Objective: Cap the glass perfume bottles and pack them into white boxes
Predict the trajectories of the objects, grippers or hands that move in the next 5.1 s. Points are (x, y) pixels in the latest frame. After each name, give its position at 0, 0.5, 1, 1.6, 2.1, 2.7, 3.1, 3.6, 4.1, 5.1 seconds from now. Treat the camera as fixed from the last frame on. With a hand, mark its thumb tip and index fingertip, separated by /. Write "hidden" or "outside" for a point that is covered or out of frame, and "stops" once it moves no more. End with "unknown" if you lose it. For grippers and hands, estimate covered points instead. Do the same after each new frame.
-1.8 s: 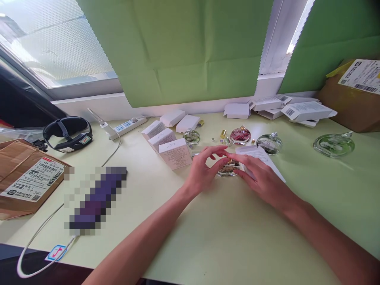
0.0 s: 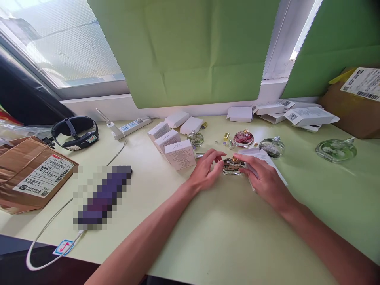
left hand: (223, 161)/(227, 158) (219, 125)/(226, 124) (239, 160)/(236, 155) (236, 155)/(238, 153) (237, 159)/(237, 156) (233, 160)/(235, 156) (231, 160)/(235, 157) (231, 159)/(233, 156) (234, 159)/(235, 155) (234, 219)/(230, 183)
right hand: (242, 170)/(232, 158) (242, 172)/(234, 153) (242, 171)/(233, 156) (242, 170)/(238, 149) (241, 170)/(233, 155) (242, 170)/(232, 155) (243, 170)/(232, 154) (243, 170)/(233, 157) (243, 170)/(232, 157) (240, 169)/(238, 150)

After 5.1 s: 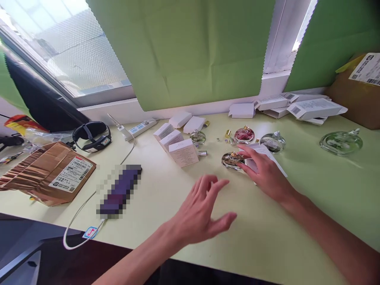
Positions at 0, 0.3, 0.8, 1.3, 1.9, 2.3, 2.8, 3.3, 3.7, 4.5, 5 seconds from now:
round glass perfume bottle with amber contents: (233, 161) (234, 163) (235, 162) (235, 161) (235, 163) (235, 163) (230, 163) (233, 169) (232, 169) (235, 169) (235, 170)
small gold spray nozzle: hidden hidden (201, 176) (209, 169) (221, 159) (236, 158) (239, 156) (237, 159) (236, 160) hidden hidden
left hand: (231, 209)/(228, 177) (207, 230)/(209, 205) (188, 194)/(192, 184) (208, 175)/(208, 174) (222, 160)/(224, 158) (237, 157)/(240, 159) (232, 164)/(227, 149) (240, 174)/(236, 164) (236, 171)/(234, 157) (230, 169)/(242, 159) (235, 171)/(241, 159)
right hand: (238, 164)/(236, 147) (239, 164)/(236, 147) (239, 164)/(236, 147) (238, 165)/(236, 147) (236, 168)/(234, 151) (240, 164)/(234, 158) (242, 159)/(239, 155) (242, 163)/(236, 159) stops

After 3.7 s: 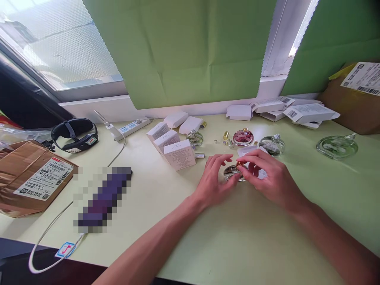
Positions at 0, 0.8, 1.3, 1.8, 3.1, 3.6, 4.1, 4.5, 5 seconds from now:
left hand: (238, 175)/(236, 160) (232, 173)/(245, 163) (237, 175)/(244, 163) stops
right hand: (243, 169)/(238, 166) (241, 168)/(240, 166) (240, 168)/(239, 165) (241, 169)/(237, 164) (249, 169)/(238, 160) (253, 168)/(238, 164) (257, 171)/(240, 167) (258, 173)/(239, 161) (254, 181)/(235, 164)

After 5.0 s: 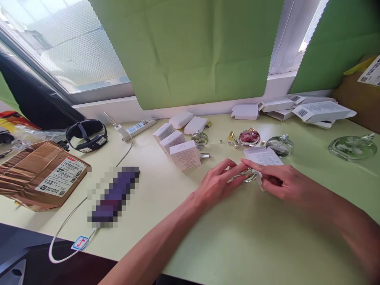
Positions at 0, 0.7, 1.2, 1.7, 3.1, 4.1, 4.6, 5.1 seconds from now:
round glass perfume bottle with amber contents: (246, 175) (240, 172) (242, 171) (242, 172) (239, 171) stops
gold bottle cap: (231, 135) (231, 135) (233, 135) (231, 128) (242, 161) (239, 164) stops
left hand: (244, 181)/(248, 166) (231, 145)/(233, 137) (229, 138)/(229, 135) (229, 132)/(230, 129) (240, 149)/(241, 156) (244, 158)/(243, 161) (244, 162)/(240, 163) (243, 161)/(240, 164)
right hand: (261, 183)/(241, 165) (277, 153)/(270, 149) (246, 178)/(242, 164) (245, 174)/(242, 165) (247, 179)/(241, 154) (248, 179)/(240, 157) (247, 178)/(239, 158) (246, 179)/(239, 160)

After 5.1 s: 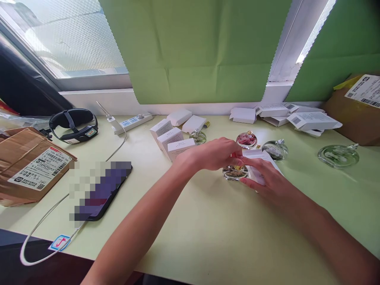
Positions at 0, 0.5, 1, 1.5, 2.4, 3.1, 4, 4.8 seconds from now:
round glass perfume bottle with amber contents: (236, 172) (235, 173) (235, 172) (247, 162) (271, 144) (256, 121) (255, 136) (249, 141)
gold bottle cap: (237, 165) (237, 166) (238, 165) (258, 151) (293, 133) (271, 99) (260, 113) (249, 121)
white perfume box with printed text: (262, 168) (262, 168) (262, 168) (262, 168) (266, 174) (240, 157) (236, 162) (236, 164)
left hand: (242, 162)/(238, 164) (243, 163)/(238, 165) (243, 164)/(239, 164) (253, 149)/(245, 151) (262, 176)/(247, 160) (232, 155)/(238, 145) (234, 159)/(232, 158) (228, 152)/(229, 154)
right hand: (244, 179)/(237, 160) (244, 178)/(237, 160) (243, 176)/(238, 160) (257, 165)/(259, 146) (281, 148)/(297, 125) (267, 119)/(269, 91) (263, 132)/(255, 106) (253, 138)/(243, 113)

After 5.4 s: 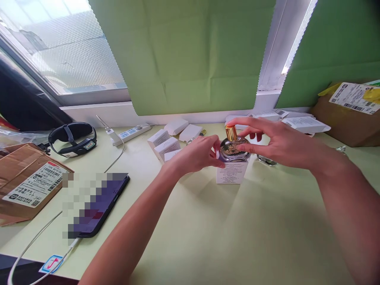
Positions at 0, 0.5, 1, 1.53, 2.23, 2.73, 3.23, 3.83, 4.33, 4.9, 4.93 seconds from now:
round glass perfume bottle with amber contents: (235, 149) (230, 151) (232, 154) (234, 159) (231, 165) (231, 165) (231, 165) hidden hidden hidden hidden
gold bottle cap: (231, 133) (226, 138) (229, 143) (235, 151) (232, 164) (232, 164) (232, 164) (232, 164) (232, 164) hidden hidden
left hand: (225, 165)/(219, 154) (229, 157)/(224, 156) (230, 160)/(227, 156) (231, 163)/(227, 158) (222, 159)/(233, 149) (227, 158)/(231, 155) (229, 150)/(231, 155) (229, 157)/(228, 162) (229, 161)/(233, 157) (227, 166)/(235, 158) (227, 166)/(235, 158)
right hand: (238, 147)/(227, 126) (232, 150)/(219, 133) (233, 152)/(224, 139) (233, 151)/(236, 150) (250, 146)/(243, 134) (246, 158)/(234, 144) (244, 162)/(234, 146) (243, 157)/(235, 145) (242, 154)/(234, 144) (240, 161)/(229, 145) (240, 161)/(229, 145)

